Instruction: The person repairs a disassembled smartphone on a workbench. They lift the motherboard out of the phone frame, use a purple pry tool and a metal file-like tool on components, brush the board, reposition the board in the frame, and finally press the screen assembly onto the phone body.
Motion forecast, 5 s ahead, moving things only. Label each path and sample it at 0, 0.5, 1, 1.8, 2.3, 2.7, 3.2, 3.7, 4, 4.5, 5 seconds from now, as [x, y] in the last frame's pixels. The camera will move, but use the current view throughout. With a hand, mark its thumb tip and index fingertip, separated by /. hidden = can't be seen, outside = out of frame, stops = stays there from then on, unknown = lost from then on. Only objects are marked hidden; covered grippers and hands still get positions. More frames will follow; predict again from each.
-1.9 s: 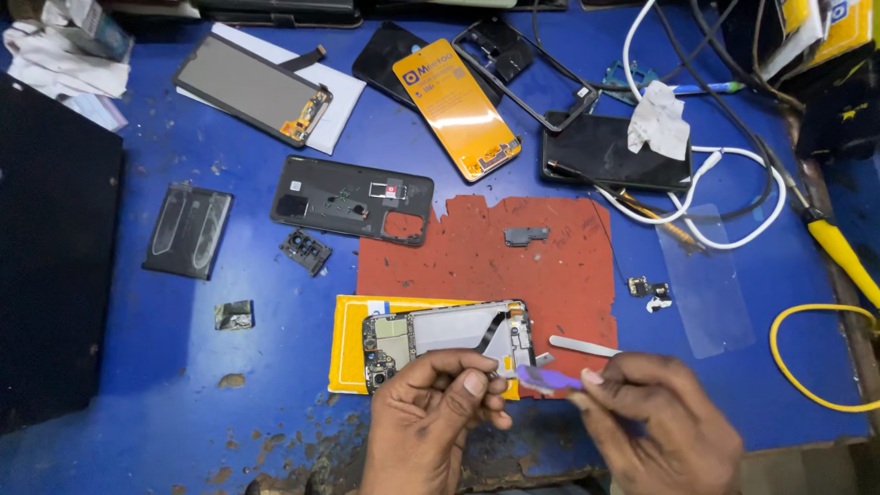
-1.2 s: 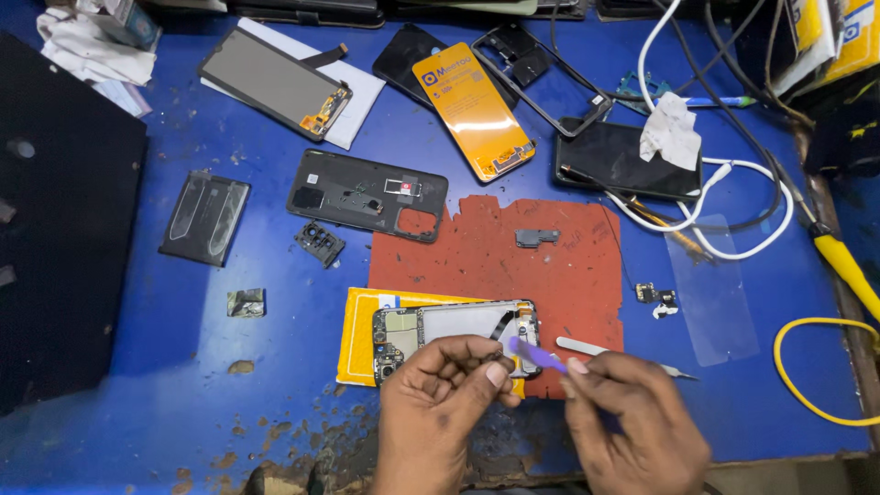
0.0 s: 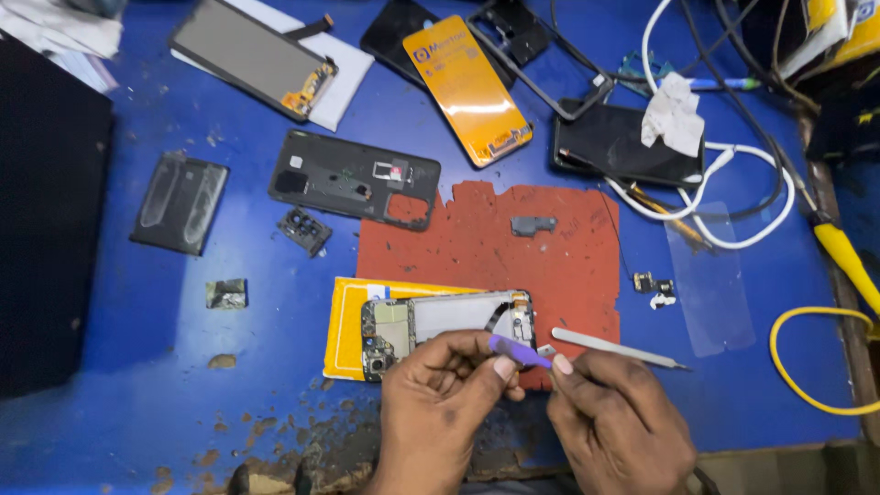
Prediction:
purple toothbrush: [564, 368] [563, 372] [561, 372] [558, 373] [576, 354] [609, 337] [612, 324] [637, 311] stops
open phone frame with motherboard: [447, 326] [447, 326] [447, 326] [447, 326] [447, 326] [447, 326] [447, 326] [432, 323] [428, 314] stops
small metal cutter blade: [546, 349] [546, 349] [546, 349] [546, 349] [546, 349] [546, 349] [546, 349] [527, 360] [525, 362] [563, 375] [599, 387]
tiny camera module: hidden hidden hidden hidden [502, 359] [486, 344] [479, 349] hidden hidden hidden [529, 387]
left hand: [500, 362]/[502, 344] [494, 366]/[496, 346] [495, 365]/[497, 346] [494, 366]/[495, 345] [494, 369]/[494, 348] [484, 360]/[487, 342] [477, 363]/[479, 341] [481, 416]/[495, 373] [482, 412]/[498, 370] [505, 416]/[517, 376] [517, 413]/[524, 381]
right hand: [556, 369]/[570, 374] [556, 371]/[571, 380] [554, 372]/[566, 373] [551, 367]/[564, 377] [572, 357]/[590, 353] [599, 337]/[620, 331] [610, 326]/[627, 319] [550, 384]/[545, 353] [541, 387]/[539, 361] [582, 398]/[604, 380] [594, 410]/[607, 388]

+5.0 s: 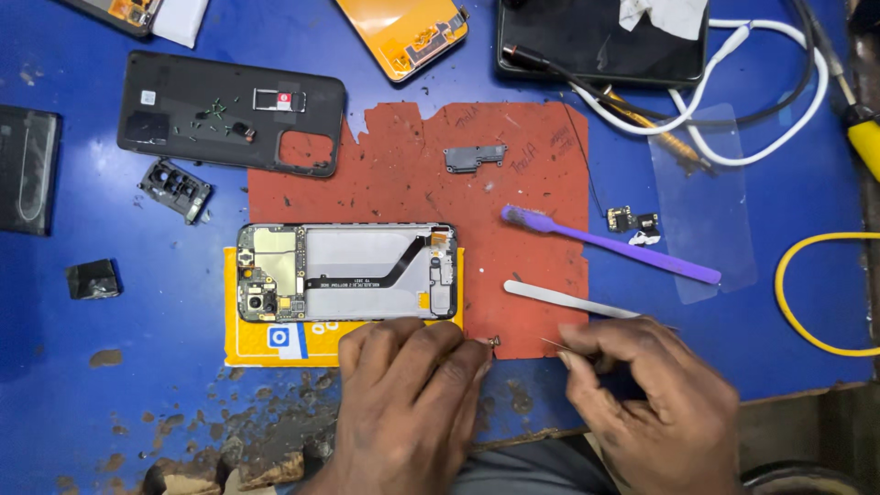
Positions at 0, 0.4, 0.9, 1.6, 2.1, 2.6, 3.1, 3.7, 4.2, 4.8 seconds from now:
small metal cutter blade: [561, 346] [513, 349] [509, 349] [509, 351] [509, 350] [511, 350] [514, 353] [532, 344] [548, 336] [548, 336]
tiny camera module: [491, 341] [496, 347] [494, 350] [493, 353] [494, 352] [496, 353] hidden hidden hidden [471, 301]
left hand: [479, 369]/[483, 336] [471, 400]/[486, 352] [468, 407]/[479, 359] [465, 406]/[480, 358] [467, 408]/[480, 358] [465, 407]/[481, 359] [468, 400]/[481, 359] [464, 408]/[483, 357] [482, 372]/[492, 323] [462, 315]/[468, 289]
right hand: [568, 358]/[582, 335] [526, 363]/[533, 338] [523, 365]/[527, 342] [522, 364]/[528, 344] [524, 365]/[528, 344] [525, 366]/[529, 345] [528, 369]/[530, 347] [541, 368]/[544, 343] [582, 329]/[576, 283] [628, 265]/[635, 232]

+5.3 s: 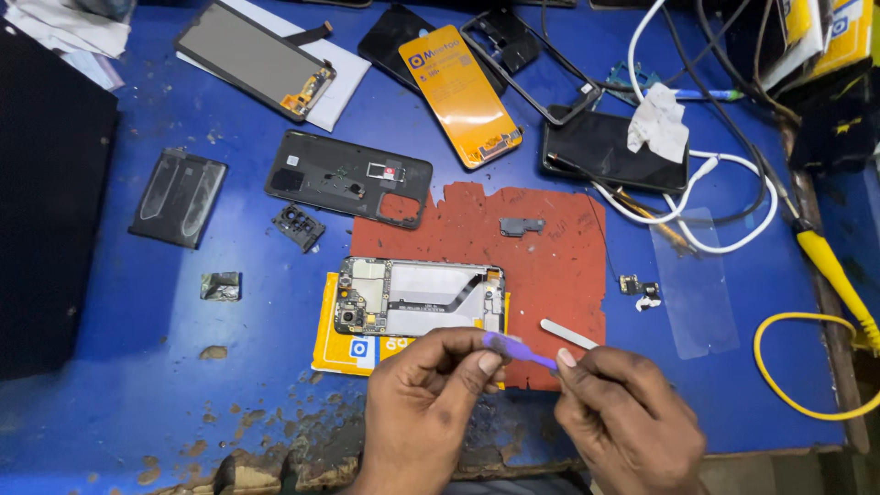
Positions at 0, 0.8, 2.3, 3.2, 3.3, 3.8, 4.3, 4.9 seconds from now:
purple toothbrush: [561, 367] [550, 370] [634, 305] [617, 311] [630, 324] stops
open phone frame with motherboard: [419, 298] [419, 298] [419, 298] [419, 298] [419, 298] [419, 298] [438, 306] [456, 318]
tiny camera module: hidden hidden [490, 355] [458, 373] [455, 370] [445, 358] [436, 347] [415, 353]
left hand: [488, 355]/[496, 341] [496, 368]/[505, 353] [482, 368]/[490, 353] [453, 385]/[448, 357] [439, 399]/[436, 378] [406, 427]/[389, 359] [383, 363]/[377, 272] [403, 386]/[380, 290]
right hand: [562, 368]/[572, 363] [552, 370]/[568, 376] [635, 318]/[649, 302] [607, 337]/[613, 319] [544, 385]/[540, 368] [437, 435]/[444, 424] [454, 352]/[456, 338] [443, 376]/[426, 350]

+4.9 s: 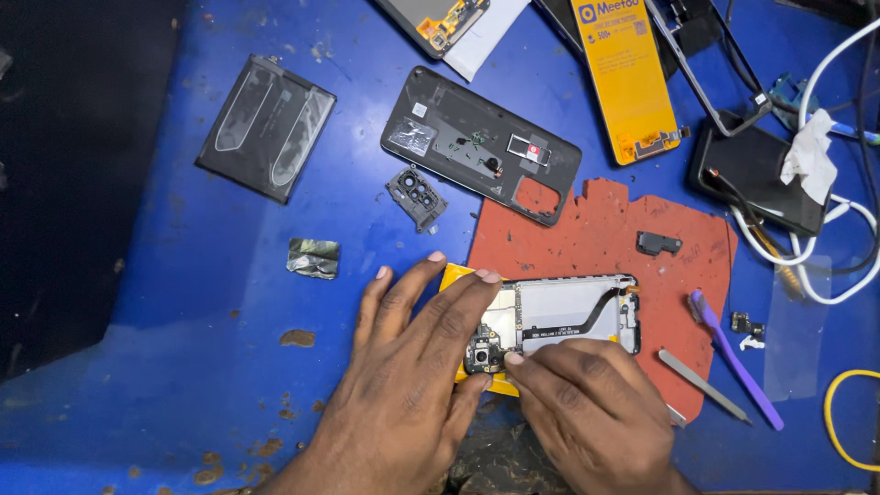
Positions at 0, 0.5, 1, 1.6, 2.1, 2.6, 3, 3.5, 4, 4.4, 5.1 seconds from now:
small black camera module with connector: [492, 165] [492, 165] [492, 165] [492, 165] [492, 165] [492, 165] [492, 165] [492, 165] hidden hidden [513, 358]
left hand: [479, 384]/[482, 279] [478, 387]/[481, 278] [476, 386]/[481, 281] [478, 384]/[483, 278] [478, 383]/[483, 277] [477, 380]/[484, 276] [477, 380]/[478, 276] [483, 388]/[484, 277] [479, 364]/[467, 265] [462, 341]/[444, 255] [493, 356]/[501, 325]
right hand: [519, 377]/[517, 352] [526, 394]/[519, 369] [522, 395]/[516, 367] [548, 388]/[533, 358] [530, 396]/[515, 366] [551, 379]/[532, 351] [549, 361]/[532, 330] [555, 207]/[561, 181] [497, 167]/[505, 144] [501, 165]/[513, 153] [516, 361]/[540, 338]

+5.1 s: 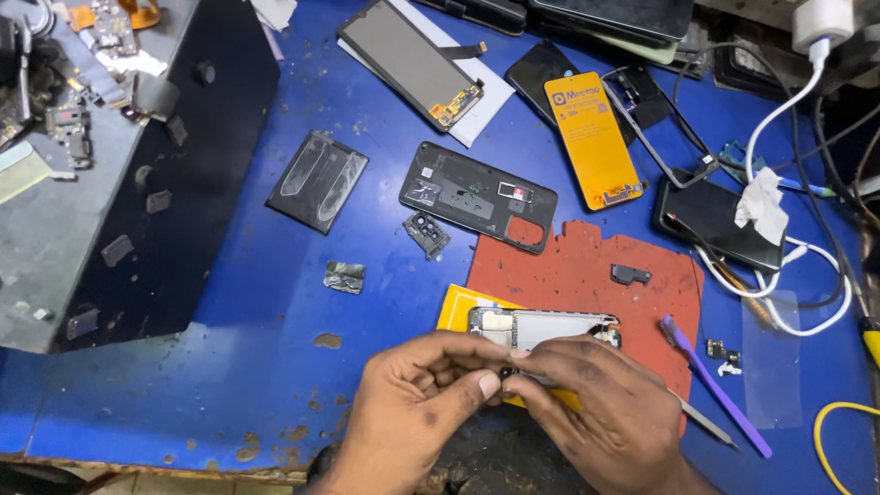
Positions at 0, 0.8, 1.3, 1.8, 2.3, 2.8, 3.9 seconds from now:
purple toothbrush: [715, 386] [715, 386] [715, 386] [715, 386] [715, 386] [715, 386] [608, 421]
small black camera module with connector: [506, 373] [505, 371] [506, 381] [503, 384] [512, 386] [513, 391] [567, 399]
left hand: [493, 378]/[500, 352] [486, 374]/[495, 355] [488, 384]/[495, 367] [488, 386]/[494, 371] [498, 401]/[504, 375] [505, 401]/[502, 375] [561, 407]/[564, 384]
right hand: [512, 380]/[530, 359] [539, 377]/[533, 357] [533, 388]/[527, 363] [521, 398]/[536, 374] [528, 393]/[556, 366] [535, 405]/[572, 383] [615, 433]/[624, 411]

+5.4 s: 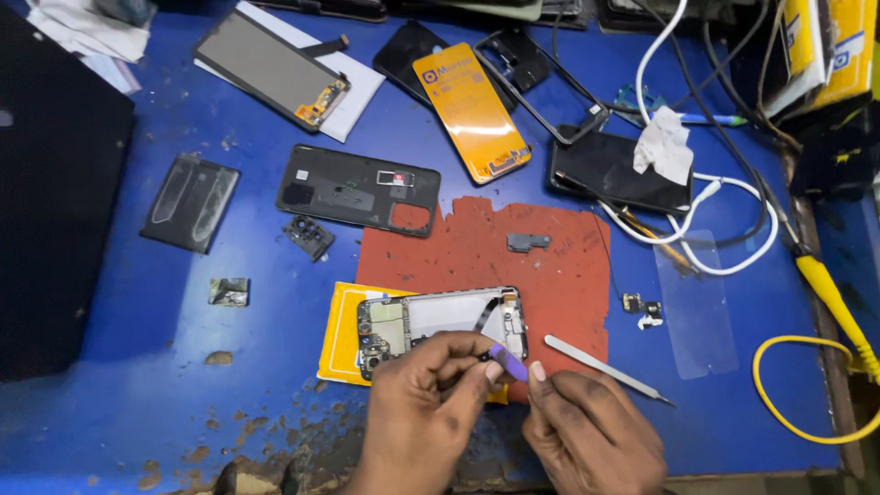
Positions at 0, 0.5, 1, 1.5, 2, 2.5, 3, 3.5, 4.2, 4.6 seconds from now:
purple toothbrush: [529, 378] [516, 369] [513, 369] [510, 369] [510, 373] [614, 315] [634, 314] [640, 322] [641, 334] [641, 334]
small black camera module with connector: [485, 357] [486, 358] [488, 362] [489, 365] [480, 360] [487, 369] [488, 374] [490, 378] [480, 396] [428, 345]
left hand: [494, 372]/[498, 355] [491, 372]/[493, 351] [491, 375]/[492, 352] [493, 378]/[496, 356] [483, 373]/[486, 354] [482, 386]/[488, 364] [484, 387]/[487, 364] [488, 390]/[489, 366] [383, 413]/[398, 367] [369, 393]/[372, 360]
right hand: [532, 374]/[542, 376] [523, 371]/[532, 369] [522, 381]/[534, 381] [520, 384]/[532, 381] [521, 379]/[532, 382] [618, 327]/[631, 300] [634, 327]/[640, 302] [633, 324]/[642, 297] [495, 398]/[491, 388] [448, 347]/[442, 328]

